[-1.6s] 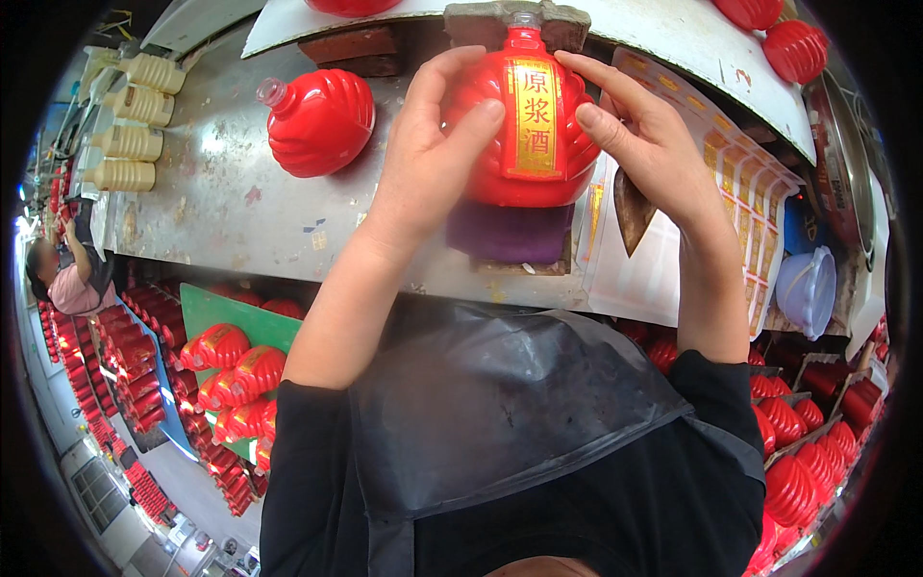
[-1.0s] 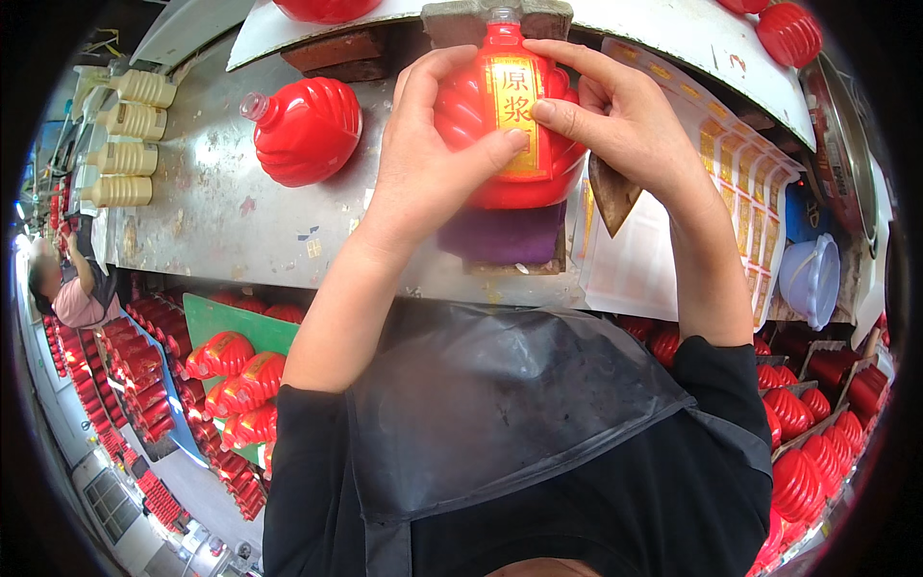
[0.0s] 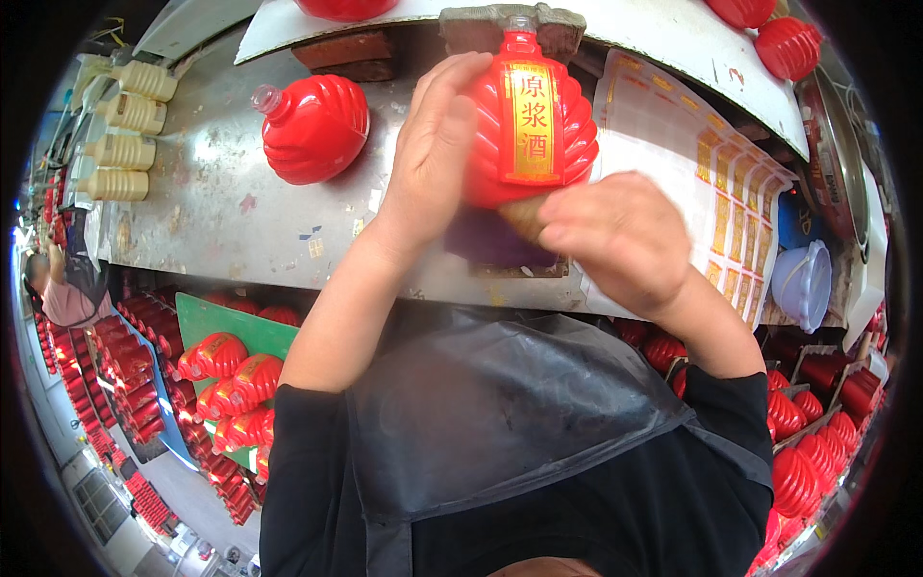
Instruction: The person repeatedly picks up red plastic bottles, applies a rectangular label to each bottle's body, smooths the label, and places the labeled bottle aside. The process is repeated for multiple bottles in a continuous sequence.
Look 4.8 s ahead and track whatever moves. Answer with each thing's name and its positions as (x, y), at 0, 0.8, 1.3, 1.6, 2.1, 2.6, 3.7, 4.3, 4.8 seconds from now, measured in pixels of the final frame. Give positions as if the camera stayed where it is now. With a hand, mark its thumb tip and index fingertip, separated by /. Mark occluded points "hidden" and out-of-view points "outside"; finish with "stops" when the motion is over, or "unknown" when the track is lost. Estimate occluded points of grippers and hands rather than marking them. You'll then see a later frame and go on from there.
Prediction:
red plastic bottle with gold label: (525, 127) (527, 134) (528, 142) (531, 152) (536, 157) (527, 152) (532, 156) (529, 152) (525, 146)
flat brown scraper: (531, 218) (546, 40) (551, 50) (628, 100) (574, 98) (588, 117) (614, 214) (616, 202) (592, 95)
left hand: (464, 98)/(484, 65) (531, 117)/(482, 48) (552, 128)/(510, 29) (537, 96)/(515, 43) (531, 128)/(516, 43) (505, 78)/(496, 38) (551, 160)/(508, 45) (550, 165)/(511, 33) (493, 61)/(503, 32)
right hand: (566, 232)/(558, 235) (544, 26)/outside (567, 49)/(552, 20) (619, 97)/(628, 43) (583, 94)/(587, 49) (603, 126)/(611, 117) (564, 121)/(548, 98) (558, 111)/(549, 99) (592, 103)/(588, 84)

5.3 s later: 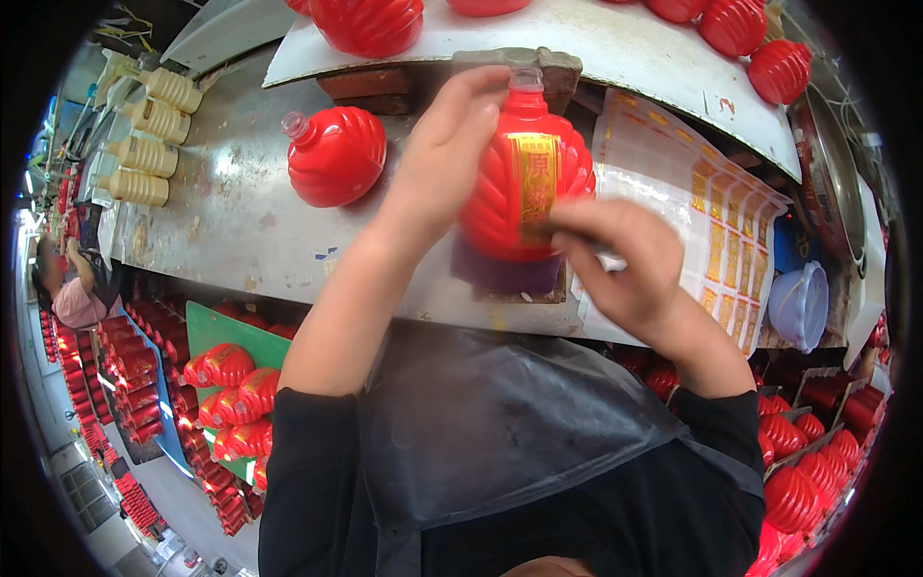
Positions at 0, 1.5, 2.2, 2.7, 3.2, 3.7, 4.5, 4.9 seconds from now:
red plastic bottle with gold label: (526, 179) (514, 175) (562, 184) (283, 337) (182, 341) (201, 336) stops
red ribbed plastic bottle: (335, 156) (335, 156) (335, 156) (335, 156) (335, 156) (335, 162) (850, 178) (820, 173)
flat brown scraper: (555, 229) (558, 199) (629, 137) (551, 85) (490, 88) (380, 164) hidden hidden
left hand: (489, 100)/(503, 78) (515, 92)/(501, 63) (530, 136)/(520, 129) (203, 330)/(202, 332) (163, 333)/(168, 341) (180, 336)/(181, 342) (136, 289)/(136, 286) (154, 203)/(159, 192)
right hand: (560, 240)/(553, 209) (578, 225)/(568, 215) (627, 110)/(622, 86) (535, 34)/(514, 36) (421, 36)/(414, 0) (321, 126)/(336, 105) (872, 204)/(866, 206) (833, 189)/(835, 201)

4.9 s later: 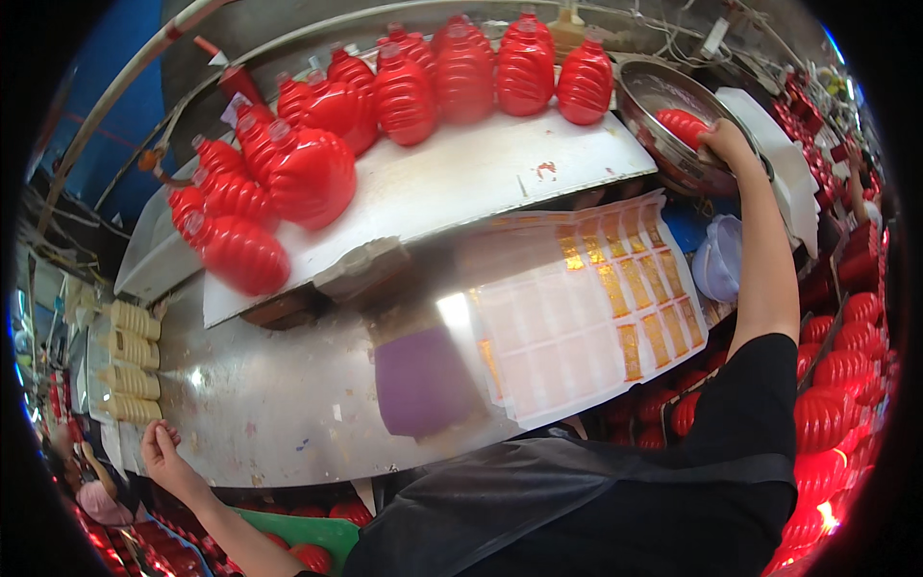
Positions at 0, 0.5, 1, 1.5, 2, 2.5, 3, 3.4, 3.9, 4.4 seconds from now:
red ribbed plastic bottle: (684, 130) (680, 119) (664, 102) (400, 342) (392, 329) (402, 324) (400, 329) (407, 328) (401, 331) (400, 333)
flat brown scraper: hidden hidden hidden (516, 341) (512, 341) (506, 342) (498, 343) (476, 349) (452, 355) (479, 342)
gold rectangular label: (629, 352) (629, 352) (629, 352) (597, 340) (565, 329) (567, 381) (408, 288) (379, 335) (382, 340) (376, 342)
left hand: (157, 428)/(157, 418) (224, 402)/(224, 391) (335, 383)/(325, 349) (410, 350)/(360, 296) (393, 350)/(331, 302) (425, 375)/(341, 323) (391, 348)/(345, 304) (392, 309)/(355, 280) (420, 349)/(346, 302) (376, 342)/(348, 304)
right hand: (703, 131)/(711, 139) (699, 124)/(700, 134) (710, 95)/(712, 102) (481, 288)/(480, 273) (579, 374)/(573, 348) (576, 416)/(565, 404) (444, 300)/(441, 292) (446, 383)/(414, 369) (407, 325)/(386, 298) (412, 312)/(389, 273)

